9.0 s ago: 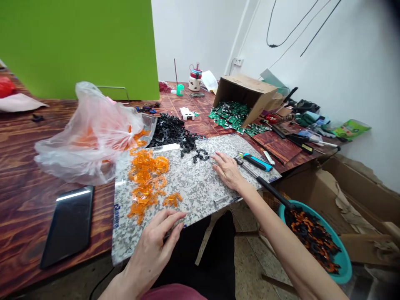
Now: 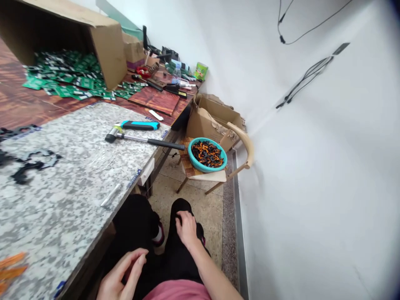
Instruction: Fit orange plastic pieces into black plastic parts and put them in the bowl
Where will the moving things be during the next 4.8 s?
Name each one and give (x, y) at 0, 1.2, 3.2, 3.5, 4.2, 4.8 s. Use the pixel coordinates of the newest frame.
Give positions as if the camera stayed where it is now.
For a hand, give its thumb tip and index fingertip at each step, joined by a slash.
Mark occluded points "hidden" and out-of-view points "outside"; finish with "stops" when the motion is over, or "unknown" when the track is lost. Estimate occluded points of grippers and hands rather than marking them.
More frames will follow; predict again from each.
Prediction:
left hand: (144, 261)/(146, 253) (133, 243)/(135, 240) unknown
right hand: (175, 220)/(177, 216) (183, 220)/(188, 215) unknown

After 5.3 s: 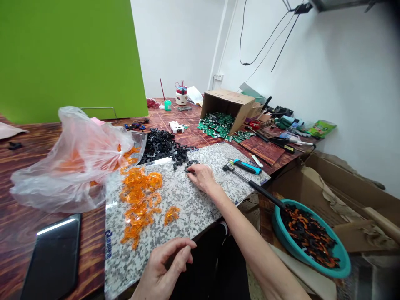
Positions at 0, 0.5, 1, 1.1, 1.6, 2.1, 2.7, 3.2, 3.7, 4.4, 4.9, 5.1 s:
black plastic part: (188, 169) (187, 225) (193, 222) (194, 221) (192, 220) (193, 221) (191, 222) (190, 230) (191, 233) (192, 227) stops
small metal pin: hidden hidden hidden (223, 189) (192, 228) (193, 231) (191, 230) hidden hidden hidden hidden hidden
left hand: (188, 249)/(196, 248) (191, 224)/(194, 231) (195, 223)/(197, 223) (195, 222)/(198, 221) (192, 223)/(197, 218) (194, 225)/(199, 227) (189, 226)/(196, 228) (189, 234)/(190, 250) (192, 231)/(197, 239) (192, 225)/(195, 227) stops
right hand: (189, 173)/(187, 172) (201, 229)/(194, 233) (225, 188)/(225, 191) (223, 190)/(223, 195) (198, 234)/(195, 241) (196, 237)/(196, 248) (195, 233)/(192, 239) (195, 235)/(198, 243) (196, 237)/(207, 233) (196, 235)/(196, 225) (199, 233)/(194, 221) (199, 231)/(194, 224)

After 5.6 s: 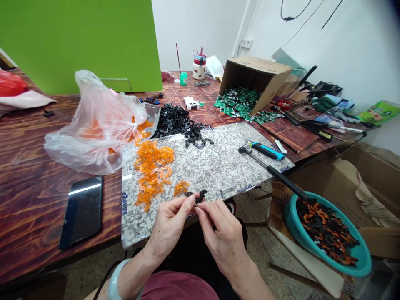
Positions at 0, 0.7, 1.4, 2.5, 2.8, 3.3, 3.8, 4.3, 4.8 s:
black plastic part: (198, 197) (196, 198) (198, 209) (198, 203) (195, 201) (196, 217) (192, 205) (189, 196) (192, 201)
left hand: (198, 199)/(204, 207) (197, 199)/(199, 213) (197, 213)/(197, 233) (195, 205)/(201, 214) (193, 206)/(200, 211) (194, 223)/(195, 237) (192, 212)/(194, 225) (187, 200)/(191, 211) (190, 204)/(195, 215)
right hand: (202, 211)/(194, 213) (200, 211)/(193, 213) (202, 215)/(208, 218) (202, 214)/(202, 214) (201, 215)/(203, 214) (199, 221)/(194, 219) (197, 205)/(191, 210) (229, 166)/(226, 166) (208, 172)/(205, 173)

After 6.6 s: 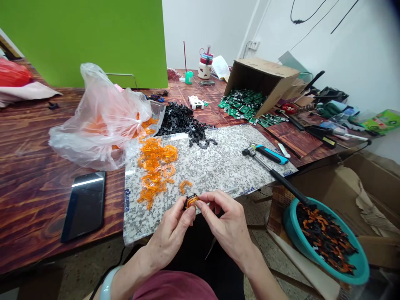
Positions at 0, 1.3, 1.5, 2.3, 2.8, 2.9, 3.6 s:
black plastic part: (191, 201) (194, 210) (194, 211) (193, 216) (193, 218) (194, 219) hidden
curved orange plastic piece: (193, 202) (195, 214) (195, 214) (193, 220) (193, 221) (193, 221) (253, 218)
left hand: (192, 208)/(194, 218) (192, 219)/(192, 234) (192, 220)/(194, 233) (190, 225)/(191, 238) (189, 226)/(191, 238) (189, 226)/(191, 238) (191, 213)/(198, 204)
right hand: (200, 204)/(196, 203) (196, 216)/(191, 210) (197, 216)/(192, 212) (194, 222)/(191, 217) (196, 223)/(192, 224) (195, 223)/(191, 226) (257, 215)/(255, 215)

